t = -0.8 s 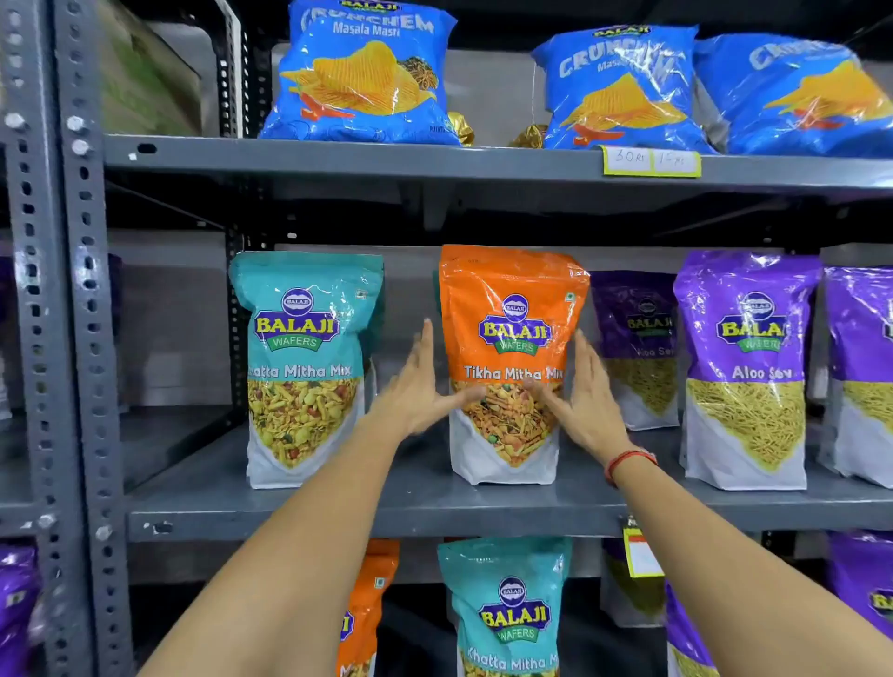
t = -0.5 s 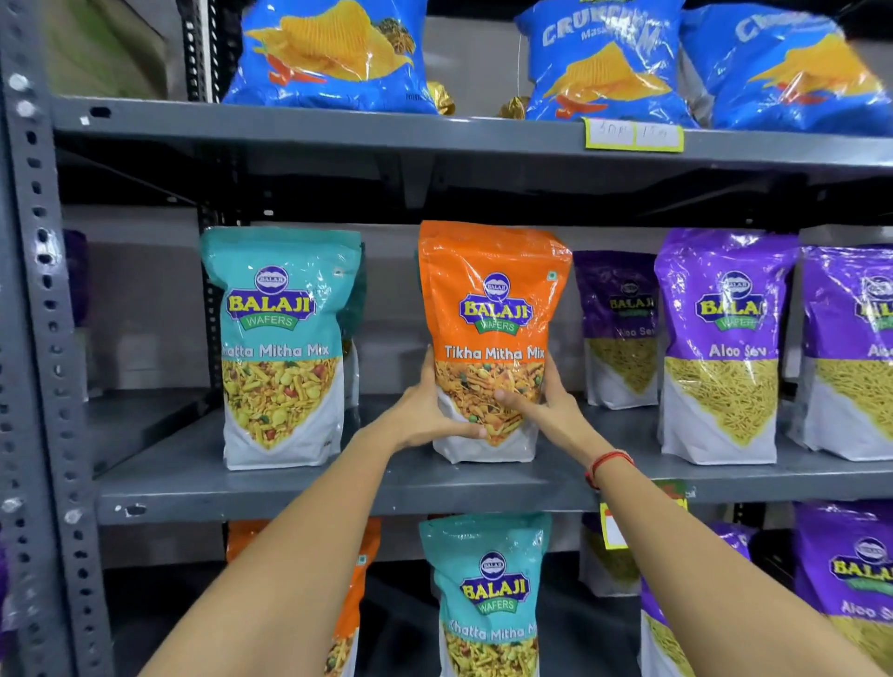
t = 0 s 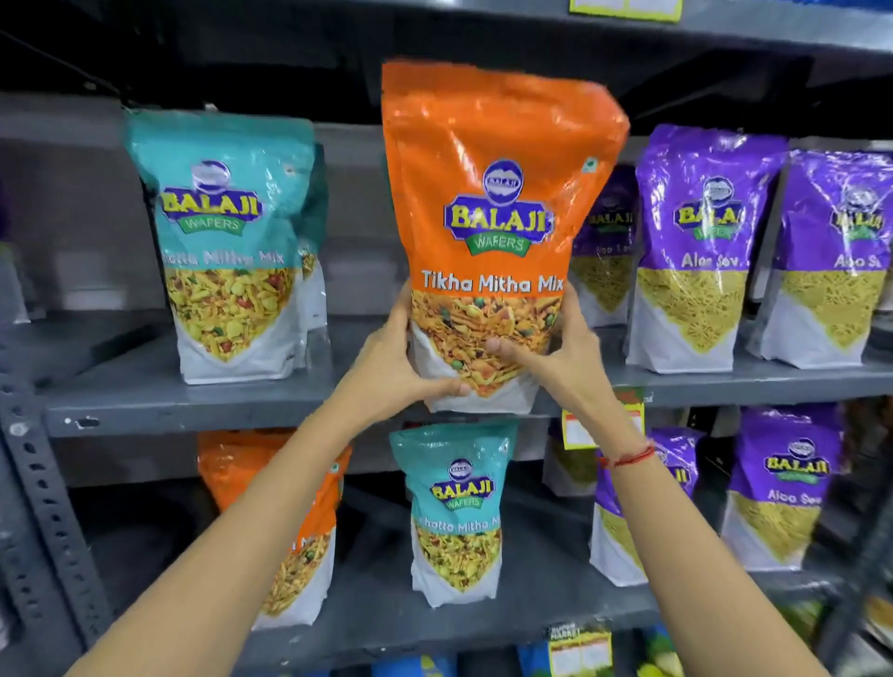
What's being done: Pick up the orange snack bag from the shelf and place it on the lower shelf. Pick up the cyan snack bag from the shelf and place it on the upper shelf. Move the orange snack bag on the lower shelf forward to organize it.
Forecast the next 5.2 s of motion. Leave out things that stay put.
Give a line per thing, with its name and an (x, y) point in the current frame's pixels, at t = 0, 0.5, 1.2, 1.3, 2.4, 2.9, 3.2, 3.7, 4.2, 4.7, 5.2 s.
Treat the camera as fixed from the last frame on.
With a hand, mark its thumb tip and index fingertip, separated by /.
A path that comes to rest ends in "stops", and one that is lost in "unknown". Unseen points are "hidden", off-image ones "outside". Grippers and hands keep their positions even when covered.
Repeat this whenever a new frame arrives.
orange Balaji Tikha Mitha Mix snack bag: (491, 244) (556, 409) (574, 514) (573, 513) (566, 518) stops
cyan Balaji Khatta Mitha Mix snack bag: (458, 512) (458, 512) (458, 512) (458, 512) (441, 510) (397, 535) (378, 454) (447, 209) (459, 260) stops
left hand: (478, 388)/(427, 276) (541, 542)/(497, 443) (563, 580)/(524, 525) (560, 577)/(523, 527) (444, 604)/(410, 563) (406, 635)/(361, 576) (387, 587)/(344, 515) (451, 334)/(401, 316) (442, 370)/(411, 329) (443, 372)/(416, 329) (495, 532)/(482, 499)
right hand: (484, 345)/(534, 273) (553, 513)/(592, 437) (574, 570)/(592, 523) (571, 570)/(592, 524) (441, 582)/(475, 549) (411, 602)/(442, 558) (401, 542)/(438, 486) (461, 297)/(488, 271) (464, 352)/(491, 300) (461, 351)/(494, 307) (570, 521)/(594, 505)

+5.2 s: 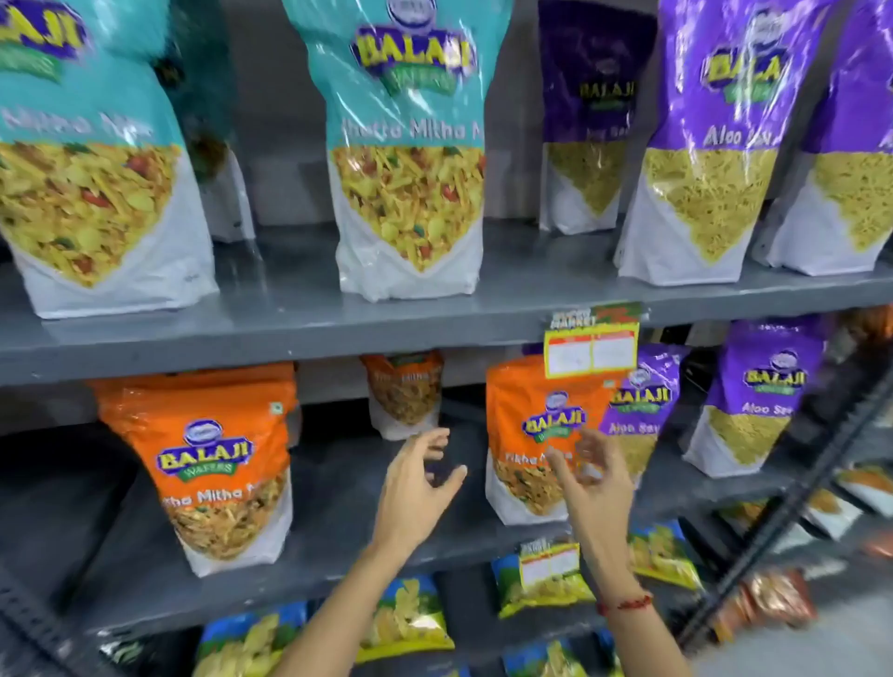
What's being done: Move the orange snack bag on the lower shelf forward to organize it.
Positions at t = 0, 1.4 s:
orange Balaji Tikha Mitha Mix snack bag: (543, 440) (423, 439)
left hand: (464, 465)/(450, 430) (406, 507)/(386, 475)
right hand: (546, 449)/(572, 430) (417, 504)/(453, 474)

